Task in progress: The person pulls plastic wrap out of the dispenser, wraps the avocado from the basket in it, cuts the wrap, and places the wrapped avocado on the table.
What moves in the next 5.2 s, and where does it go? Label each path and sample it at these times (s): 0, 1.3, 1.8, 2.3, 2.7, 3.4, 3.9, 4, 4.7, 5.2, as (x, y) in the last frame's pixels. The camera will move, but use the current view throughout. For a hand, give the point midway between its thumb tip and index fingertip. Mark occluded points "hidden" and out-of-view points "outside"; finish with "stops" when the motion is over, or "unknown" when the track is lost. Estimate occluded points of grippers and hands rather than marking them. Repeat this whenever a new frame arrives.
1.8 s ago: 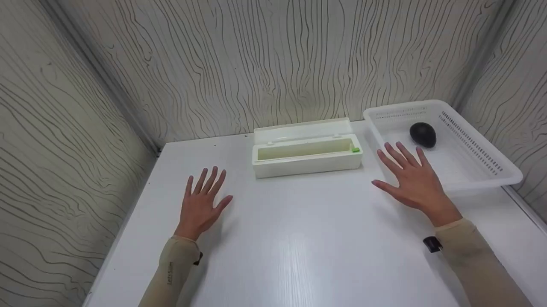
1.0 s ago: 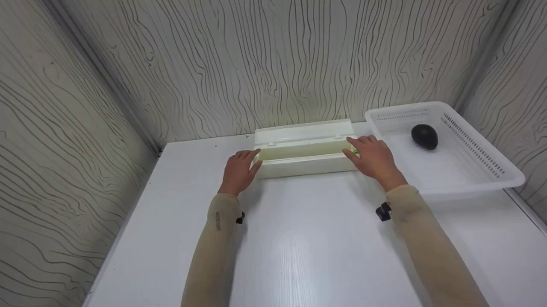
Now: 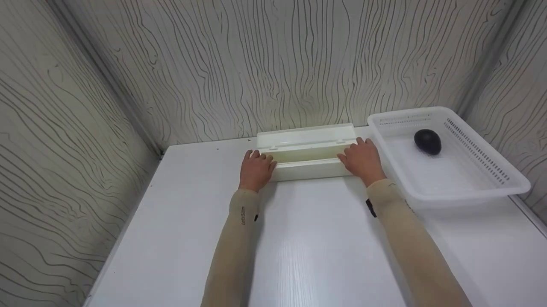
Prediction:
left hand: (279, 168) (277, 167) (276, 165) (276, 163) (276, 162) (275, 160) stops
right hand: (352, 164) (354, 155) (354, 153) (354, 151) (355, 149) (355, 152) (355, 153) (355, 152) (356, 146) (357, 146)

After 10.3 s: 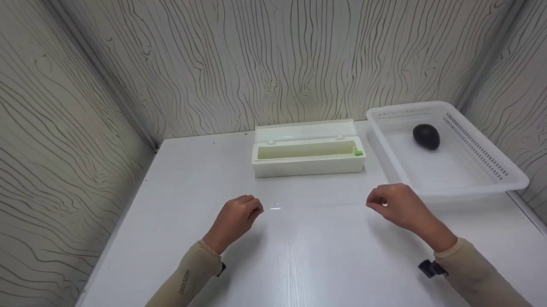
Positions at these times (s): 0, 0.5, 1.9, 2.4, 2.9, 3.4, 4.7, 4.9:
right hand: (375, 212) (372, 219) (369, 222) (371, 224) (372, 225) (376, 224) (371, 163) (371, 166)

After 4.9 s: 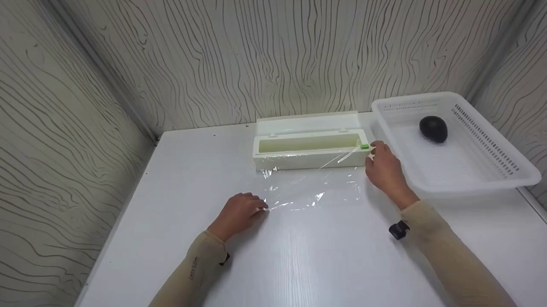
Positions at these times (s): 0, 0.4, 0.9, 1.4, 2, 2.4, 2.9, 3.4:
clear plastic wrap: (313, 181) (311, 180) (311, 176) (311, 174) (312, 169) (311, 162) (311, 155) (311, 151)
left hand: (271, 214) (267, 172) (269, 166) (270, 160) (273, 161) (272, 154) (271, 146) (270, 139)
right hand: (375, 159) (366, 161) (364, 158) (365, 156) (366, 154) (366, 150) (366, 141) (368, 134)

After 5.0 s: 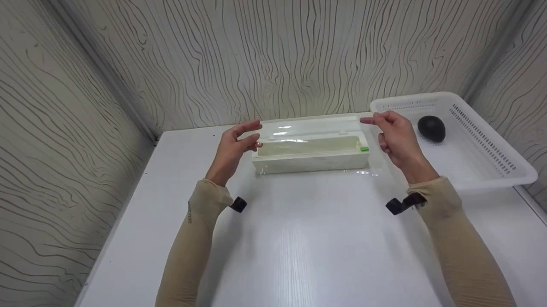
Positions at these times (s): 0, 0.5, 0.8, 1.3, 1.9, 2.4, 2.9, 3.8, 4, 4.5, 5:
clear plastic wrap: (315, 148) (319, 186) (319, 206) (318, 211) (318, 212) (318, 210) (317, 209) (316, 207) (315, 205) (313, 197) (313, 184)
left hand: (266, 137) (266, 176) (270, 202) (273, 217) (274, 221) (272, 223) (268, 219) (272, 172) (273, 171) (270, 164) (269, 155)
right hand: (379, 127) (384, 168) (383, 191) (380, 208) (376, 214) (376, 212) (376, 213) (362, 165) (362, 164) (361, 159) (362, 152)

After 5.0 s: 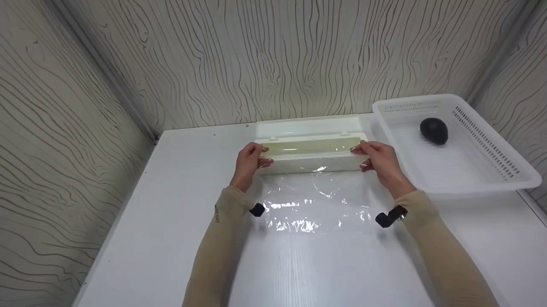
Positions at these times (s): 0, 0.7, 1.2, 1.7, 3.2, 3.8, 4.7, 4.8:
clear plastic wrap: (314, 185) (313, 168) (314, 164) (315, 173) (319, 208) (321, 224) stops
left hand: (270, 156) (268, 144) (268, 145) (265, 162) (274, 227) (276, 244) (275, 259) (274, 260)
right hand: (364, 153) (366, 139) (369, 140) (372, 153) (379, 204) (374, 233) (380, 246) (381, 245)

